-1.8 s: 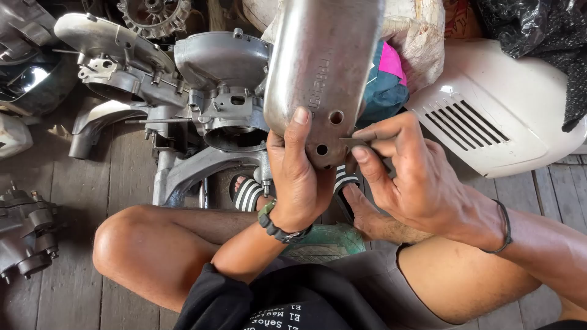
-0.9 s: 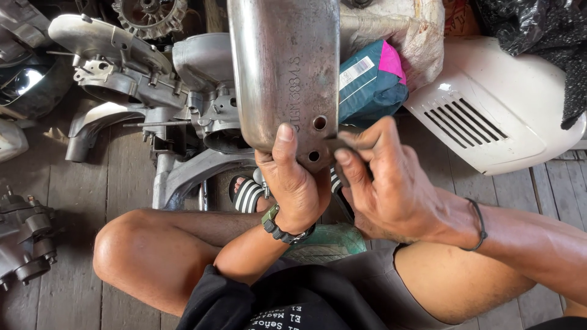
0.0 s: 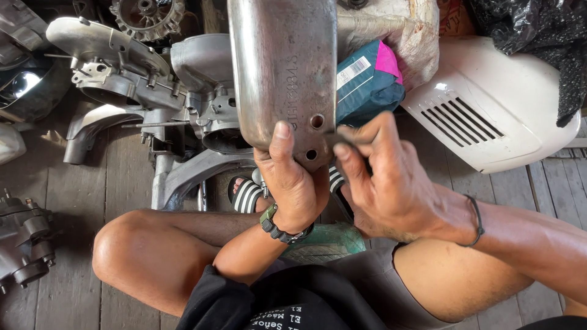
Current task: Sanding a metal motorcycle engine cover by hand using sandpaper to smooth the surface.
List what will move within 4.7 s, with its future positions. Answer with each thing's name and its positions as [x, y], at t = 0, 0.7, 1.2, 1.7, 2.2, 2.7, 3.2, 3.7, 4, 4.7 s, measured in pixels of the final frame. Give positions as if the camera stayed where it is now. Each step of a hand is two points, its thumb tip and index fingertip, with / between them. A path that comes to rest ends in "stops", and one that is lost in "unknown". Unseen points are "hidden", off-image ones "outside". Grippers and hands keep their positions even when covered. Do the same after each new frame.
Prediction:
silver metal engine cover with holes: [284, 64] [294, 62] [287, 64] [279, 62] [275, 62] [274, 64] [274, 65] [277, 65] [275, 66] [270, 66]
small folded piece of dark sandpaper: [339, 140] [340, 136] [334, 148] [330, 145] [326, 150] [328, 144] [328, 145] [330, 146] [332, 133] [328, 132]
left hand: [282, 131]/[275, 100] [283, 123]/[283, 96] [280, 126]/[275, 91] [273, 124]/[270, 90] [272, 124]/[269, 89] [272, 125]/[269, 87] stops
right hand: [339, 151]/[355, 137] [341, 149]/[356, 132] [330, 159]/[348, 146] [332, 156]/[343, 139] [326, 163]/[336, 140] [329, 157]/[342, 136] [327, 157]/[342, 138] [329, 159]/[349, 141] [334, 145]/[349, 132] [331, 144]/[344, 129]

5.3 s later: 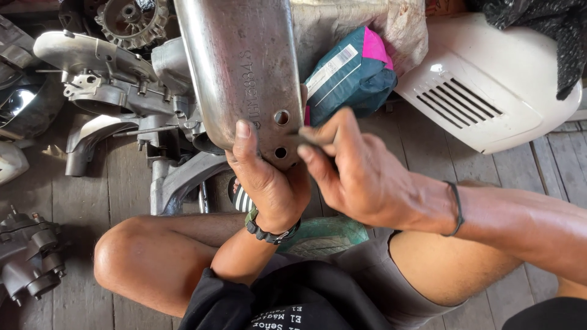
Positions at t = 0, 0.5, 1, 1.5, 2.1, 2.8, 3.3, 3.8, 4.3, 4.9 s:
silver metal engine cover with holes: [239, 64] [237, 64] [245, 66] [251, 63] [306, 70] [310, 72] [311, 74] [309, 73] [308, 73] [303, 73]
small folded piece of dark sandpaper: [303, 141] [301, 146] [308, 135] [314, 126] [320, 167] [320, 164] [320, 164] [318, 170] [315, 171] [313, 170]
left hand: [244, 128]/[238, 83] [242, 126]/[236, 82] [245, 126]/[242, 87] [241, 119]/[249, 75] [259, 113]/[285, 99] [261, 116]/[287, 100] [266, 119]/[283, 103] [266, 119]/[284, 103] [263, 118]/[281, 101] [260, 118]/[279, 101]
right hand: [304, 152]/[318, 134] [302, 157]/[316, 138] [311, 145]/[324, 129] [313, 134]/[331, 126] [321, 174]/[328, 161] [318, 174]/[329, 165] [325, 171]/[332, 163] [326, 175]/[326, 168] stops

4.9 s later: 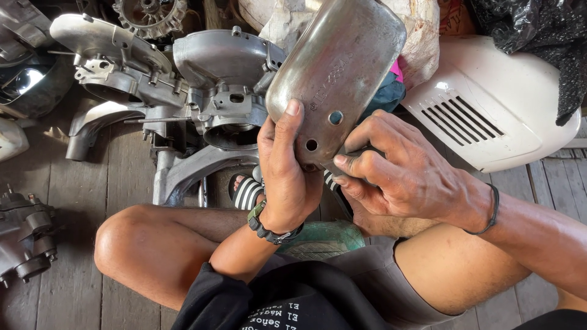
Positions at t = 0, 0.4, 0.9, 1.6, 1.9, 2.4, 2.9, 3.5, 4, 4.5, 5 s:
silver metal engine cover with holes: [337, 71] [337, 71] [337, 71] [338, 72] [336, 75] [332, 73] [327, 72] [327, 72] [327, 71] [333, 63] [314, 67]
small folded piece of dark sandpaper: [335, 168] [339, 167] [336, 169] [338, 171] [336, 173] [337, 171] [334, 170] [338, 174] [363, 154] [357, 119] [325, 148]
left hand: [290, 111]/[308, 97] [289, 114]/[307, 98] [286, 112]/[307, 98] [288, 116]/[306, 98] [286, 120]/[303, 104] [288, 120]/[303, 102] [285, 123]/[298, 104] [284, 125]/[299, 104] [277, 127]/[296, 94] [291, 108]/[309, 98] [286, 97]/[290, 103]
right hand: [344, 173]/[345, 165] [344, 170]/[350, 163] [345, 172]/[344, 165] [346, 173]/[350, 168] [343, 180]/[347, 170] [344, 175]/[347, 166] [342, 177]/[348, 168] [343, 180]/[353, 171] [361, 153]/[367, 148] [361, 120]/[374, 103] [331, 151]/[340, 145]

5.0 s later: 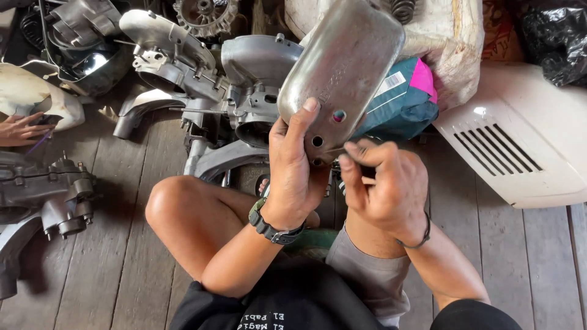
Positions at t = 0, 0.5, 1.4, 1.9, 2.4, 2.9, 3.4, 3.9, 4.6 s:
silver metal engine cover with holes: [342, 73] [342, 75] [324, 96] [330, 103] [338, 111] [340, 118] [324, 109] [313, 99] [310, 95]
small folded piece of dark sandpaper: [342, 152] [349, 146] [325, 153] [328, 157] [335, 154] [347, 150] [339, 151] [326, 163] [323, 164]
left hand: [311, 99]/[315, 105] [311, 96]/[313, 106] [295, 106]/[297, 118] [296, 113]/[299, 125] [298, 118]/[303, 131] [299, 120]/[302, 136] [294, 119]/[301, 120] [290, 116]/[293, 114] [290, 121]/[290, 123]
right hand: [348, 156]/[358, 151] [350, 149]/[360, 149] [329, 154]/[337, 155] [330, 158]/[340, 159] [330, 152]/[343, 151] [344, 154]/[356, 156] [338, 155]/[346, 161] [324, 168]/[333, 169] [325, 167]/[331, 168]

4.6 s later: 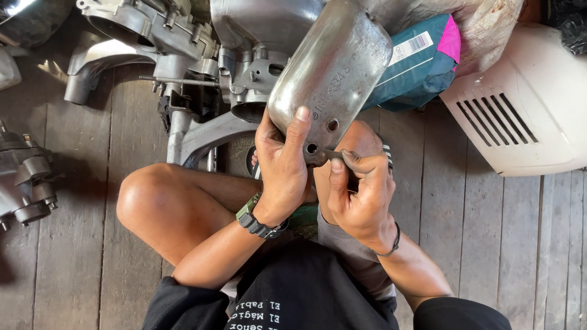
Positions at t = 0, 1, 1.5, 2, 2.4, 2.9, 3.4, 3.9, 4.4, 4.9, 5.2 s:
silver metal engine cover with holes: [331, 75] [356, 71] [441, 74] [419, 80] [410, 82] [404, 79] [415, 92] [412, 89] [415, 90] [417, 89] [420, 85]
small folded piece of dark sandpaper: [336, 155] [366, 151] [427, 149] [418, 145] [371, 172] [361, 174] [383, 168] [392, 163] [394, 166] [385, 169] [376, 173]
left hand: [306, 108]/[304, 111] [320, 104]/[317, 89] [382, 103]/[380, 90] [359, 112]/[369, 79] [350, 107]/[364, 78] [346, 96]/[354, 90] [350, 96]/[356, 102] [355, 99]/[358, 99] [377, 114]/[372, 94] [382, 119]/[375, 98] [387, 120]/[375, 104]
right hand: [339, 159]/[345, 160] [363, 150]/[378, 150] [432, 151]/[436, 145] [417, 153]/[441, 158] [372, 173]/[392, 172] [363, 174]/[376, 172] [384, 167]/[394, 167] [392, 166]/[415, 170] [392, 168]/[403, 168] [387, 172]/[397, 174] [379, 176]/[389, 172]

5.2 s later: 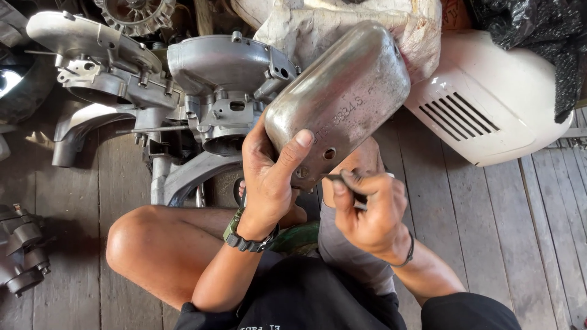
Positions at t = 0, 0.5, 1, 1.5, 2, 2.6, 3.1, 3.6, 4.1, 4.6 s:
silver metal engine cover with holes: [338, 98] [335, 94] [338, 94] [340, 102] [342, 104] [347, 107] [354, 109] [357, 117] [357, 116] [354, 113]
small folded piece of dark sandpaper: [336, 178] [339, 175] [355, 163] [361, 158] [361, 160] [378, 140] [378, 143] [383, 145] [385, 143] [381, 147]
left hand: [316, 130]/[308, 119] [314, 131]/[307, 117] [303, 138]/[301, 96] [305, 142]/[302, 99] [306, 147]/[303, 100] [326, 149]/[318, 123] [338, 159]/[326, 132] [345, 162]/[338, 129] [342, 163]/[336, 129] [337, 162]/[332, 127]
right hand: [339, 180]/[348, 175] [334, 178]/[350, 179] [345, 168]/[364, 169] [352, 164]/[369, 165] [356, 165]/[371, 166] [377, 148]/[383, 147] [376, 149]/[383, 152] [386, 151]/[389, 154] [377, 149]/[386, 147] [381, 153]/[398, 163]

